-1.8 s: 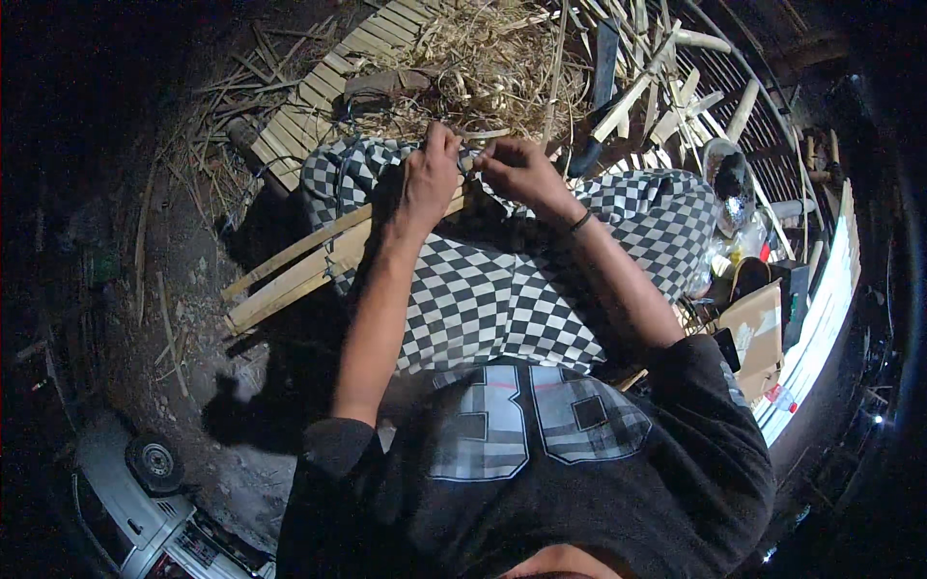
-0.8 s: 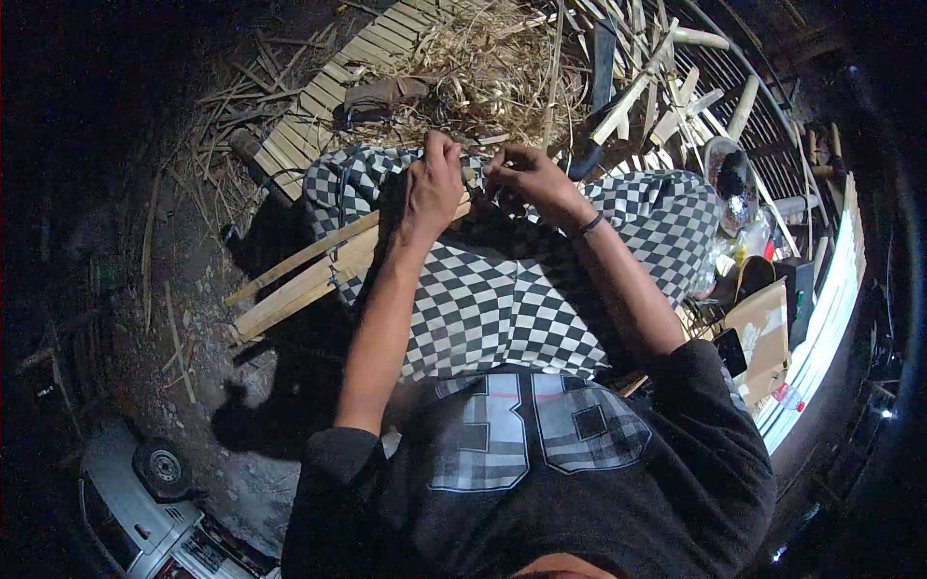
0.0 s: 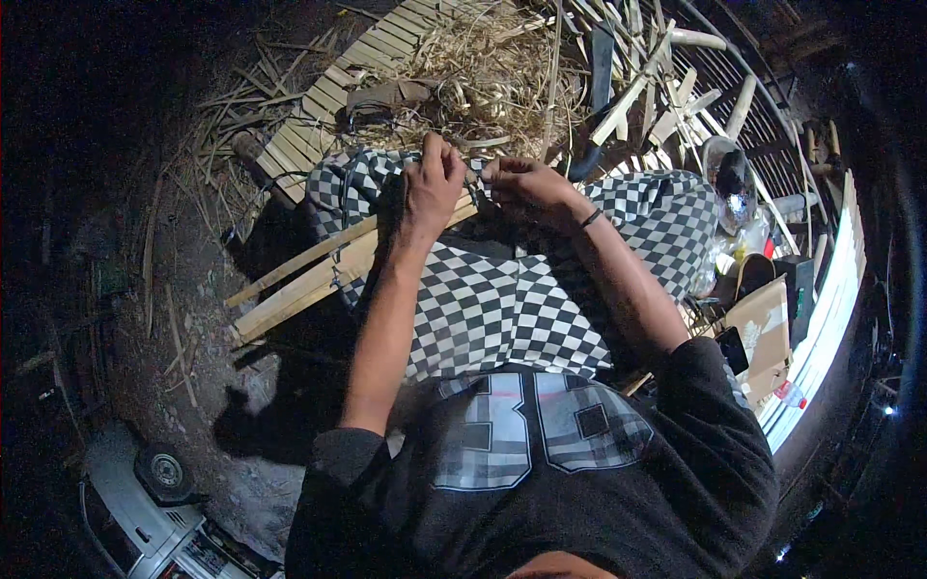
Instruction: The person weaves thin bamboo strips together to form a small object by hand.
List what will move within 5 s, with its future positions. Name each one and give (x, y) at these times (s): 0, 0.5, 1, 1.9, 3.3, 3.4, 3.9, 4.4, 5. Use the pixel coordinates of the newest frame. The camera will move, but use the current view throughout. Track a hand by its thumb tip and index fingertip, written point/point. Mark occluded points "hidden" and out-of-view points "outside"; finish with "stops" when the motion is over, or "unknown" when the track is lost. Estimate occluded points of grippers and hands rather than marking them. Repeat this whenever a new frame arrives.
thin dark binding cord: (479, 184) (476, 179) (476, 187) (479, 171) (466, 212) (465, 213) (456, 224) (454, 226) (470, 227)
left hand: (457, 148)/(443, 147) (457, 150)/(443, 149) (460, 151)/(448, 153) (456, 151)/(446, 152) (456, 151)/(448, 151) (457, 150)/(451, 153) (455, 150)/(448, 152) (462, 156)/(456, 161) (461, 160)/(452, 161)
right hand: (486, 171)/(484, 176) (484, 177)/(487, 170) (484, 179)/(480, 186) (503, 187)/(496, 175) (489, 271)/(472, 257) (491, 270)/(472, 255) (453, 290)/(432, 274) (444, 285)/(440, 276) (479, 278)/(474, 264)

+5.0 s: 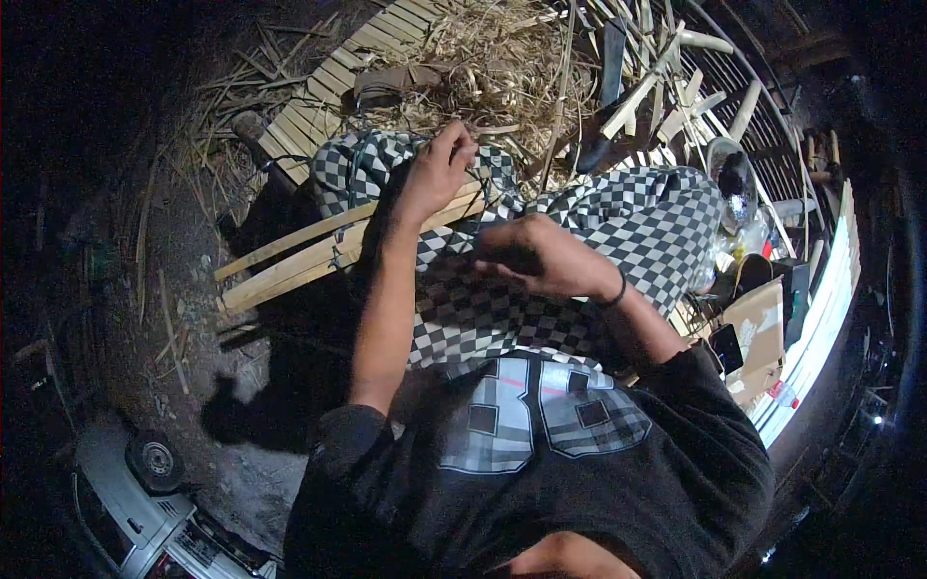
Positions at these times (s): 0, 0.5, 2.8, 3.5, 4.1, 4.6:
thin dark binding cord: (482, 211) (524, 204) (660, 205) (625, 213) (533, 191) (519, 187)
left hand: (474, 143)/(465, 144) (473, 144)/(463, 145) (487, 190)/(491, 151) (483, 187)/(484, 149) (481, 189)/(488, 159) (484, 189)/(485, 162)
right hand: (492, 263)/(488, 249) (581, 230)/(570, 218) (857, 263)/(863, 234) (766, 197)/(771, 166) (577, 212)/(562, 139) (541, 201)/(531, 173)

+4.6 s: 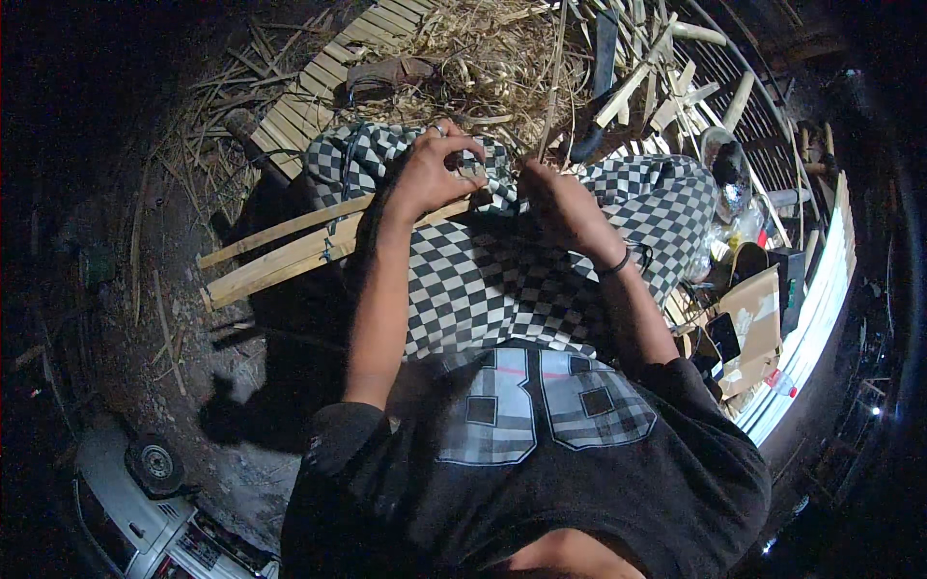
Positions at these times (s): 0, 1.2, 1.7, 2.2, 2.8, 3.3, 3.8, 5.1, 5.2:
thin dark binding cord: (513, 177) (482, 165) (490, 173) (504, 257) (491, 262) (469, 217) (506, 187) (480, 179) (478, 179)
right hand: (535, 190)/(525, 163) (491, 175)/(501, 170) (509, 142)/(511, 136) (496, 155)/(467, 136) (486, 158)/(463, 146) (519, 120)/(525, 123) (490, 169)/(469, 150) (484, 139)/(472, 129) (481, 149)/(466, 142)

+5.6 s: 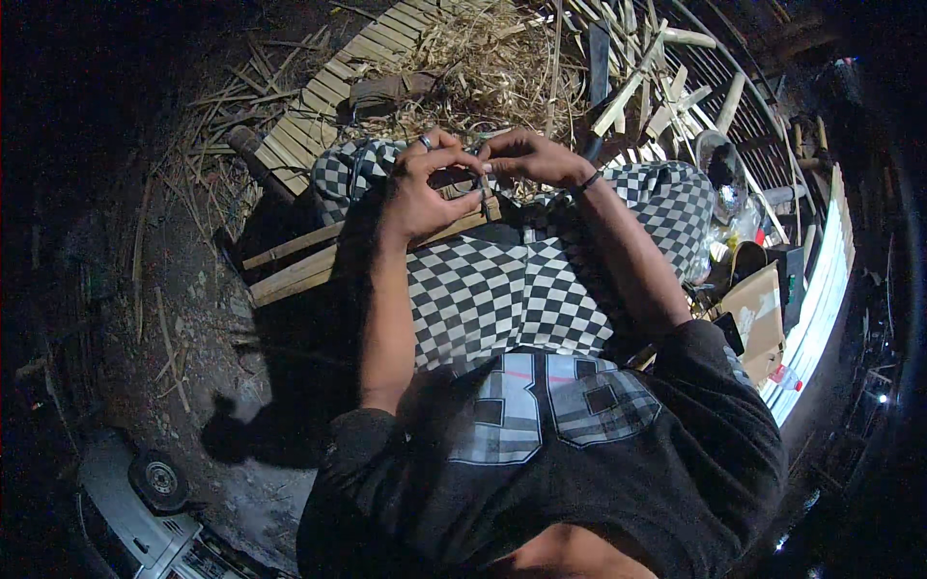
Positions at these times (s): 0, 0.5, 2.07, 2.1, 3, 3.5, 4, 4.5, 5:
thin dark binding cord: (482, 188) (482, 189) (479, 185) (478, 185) (472, 180) (466, 167) (473, 175) stops
left hand: (477, 192)/(481, 163) (479, 192)/(476, 168) (482, 188)/(469, 168) (480, 188)/(468, 169) (479, 184)/(468, 163) (478, 182)/(457, 160) (488, 198)/(461, 195) (494, 198)/(473, 194) (497, 202)/(476, 194)
right hand: (483, 167)/(478, 170) (473, 172)/(464, 168) (479, 148)/(470, 130) (476, 151)/(465, 132) (469, 153)/(465, 158) (470, 150)/(478, 153) (463, 147)/(476, 150) (448, 134)/(467, 146) (458, 128)/(468, 137)

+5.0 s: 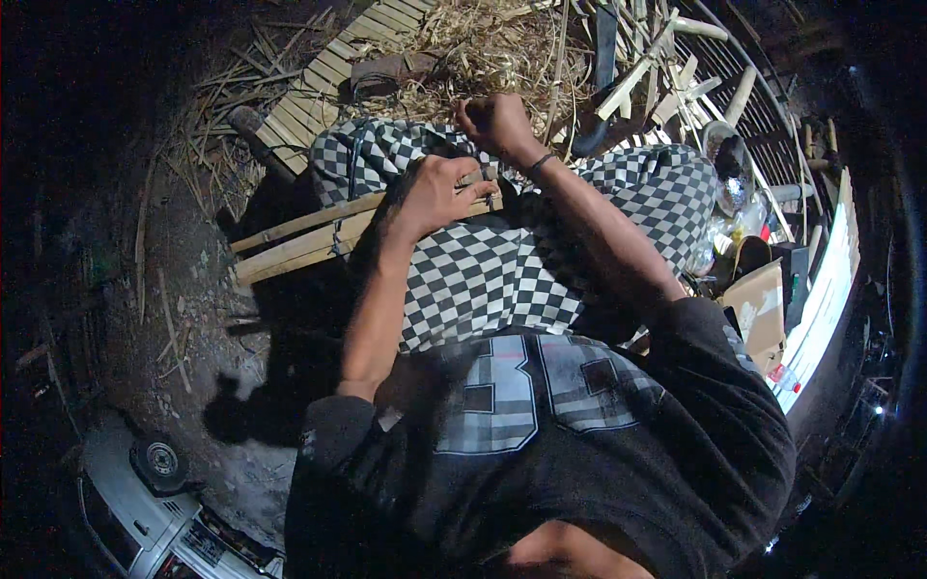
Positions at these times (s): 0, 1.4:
right hand: (459, 108)/(469, 117) (455, 146)/(478, 154)

